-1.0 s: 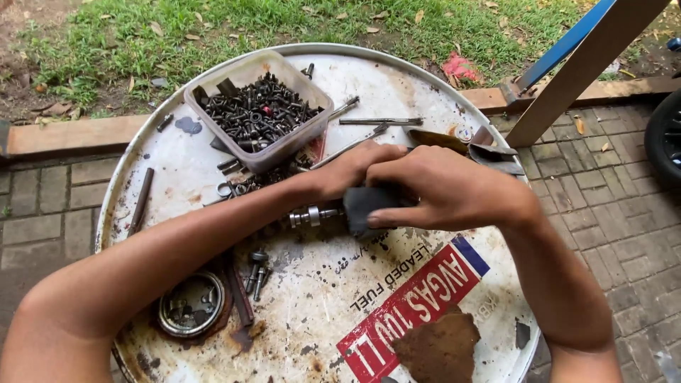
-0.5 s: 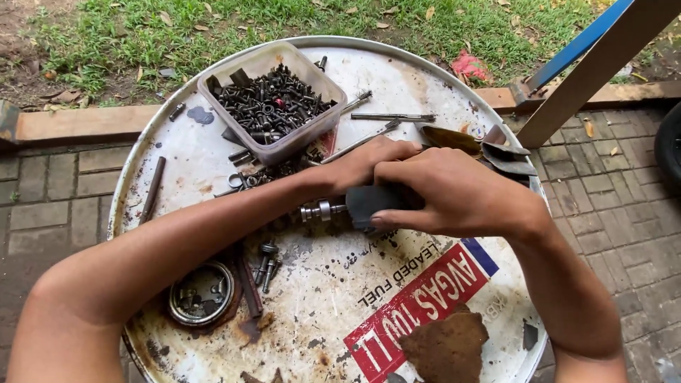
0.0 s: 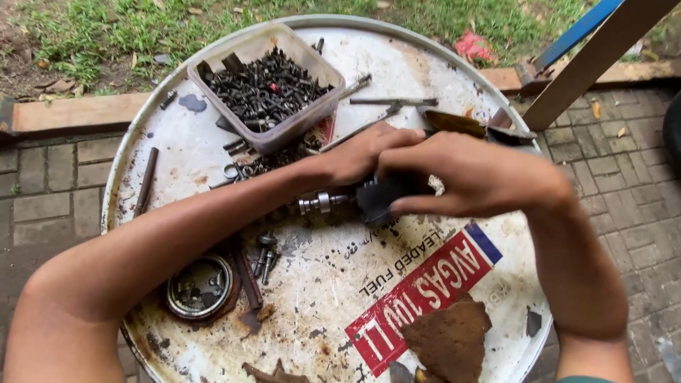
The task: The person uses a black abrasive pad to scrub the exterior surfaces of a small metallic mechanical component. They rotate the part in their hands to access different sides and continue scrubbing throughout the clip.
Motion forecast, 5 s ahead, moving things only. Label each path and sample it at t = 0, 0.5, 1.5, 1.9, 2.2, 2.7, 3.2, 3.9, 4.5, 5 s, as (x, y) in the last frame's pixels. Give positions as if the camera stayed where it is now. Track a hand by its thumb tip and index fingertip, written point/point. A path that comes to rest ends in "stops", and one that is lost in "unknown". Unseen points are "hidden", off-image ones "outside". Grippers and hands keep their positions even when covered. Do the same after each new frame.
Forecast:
black abrasive pad: (379, 200) (376, 198) (380, 191) (374, 194) (382, 198) (372, 198) (380, 196) (371, 190) (381, 186) (395, 190)
left hand: (420, 134)/(411, 170) (423, 129)/(417, 173) (413, 130)/(424, 161) (416, 141)/(424, 162) (423, 128)/(418, 164) (425, 137)/(409, 163) (425, 139)/(418, 164) (410, 174)/(423, 164) (403, 170)/(418, 160) (426, 134)/(415, 174)
right hand: (394, 211)/(391, 200) (390, 216)/(387, 195) (394, 204)/(383, 194) (384, 210)/(391, 193) (394, 214)/(399, 194) (384, 222)/(388, 195) (390, 218)/(393, 193) (377, 210)/(387, 191) (389, 198)/(385, 192) (404, 209)/(422, 203)

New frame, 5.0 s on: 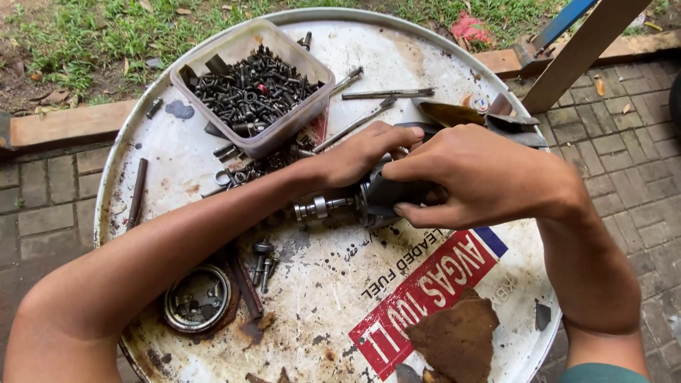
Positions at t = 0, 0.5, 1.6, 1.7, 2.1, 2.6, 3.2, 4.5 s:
black abrasive pad: (392, 190) (374, 200) (370, 193) (378, 198) (382, 200) (365, 207) (363, 208) (379, 206)
metal mechanical component with shaft: (349, 202) (345, 202) (343, 205) (348, 204) (351, 204) (335, 205) (332, 209) (347, 205)
left hand: (421, 131)/(412, 173) (422, 130)/(400, 171) (421, 151)/(418, 175) (422, 136)/(416, 175) (423, 135)/(414, 175) (424, 135)/(406, 174) (424, 135)/(412, 176) (425, 133)/(432, 184)
right hand: (402, 211)/(419, 204) (380, 224)/(389, 218) (381, 216)/(386, 198) (396, 213)/(381, 192) (402, 215)/(402, 197) (382, 229)/(394, 199) (381, 227)/(398, 200) (399, 218)/(388, 199)

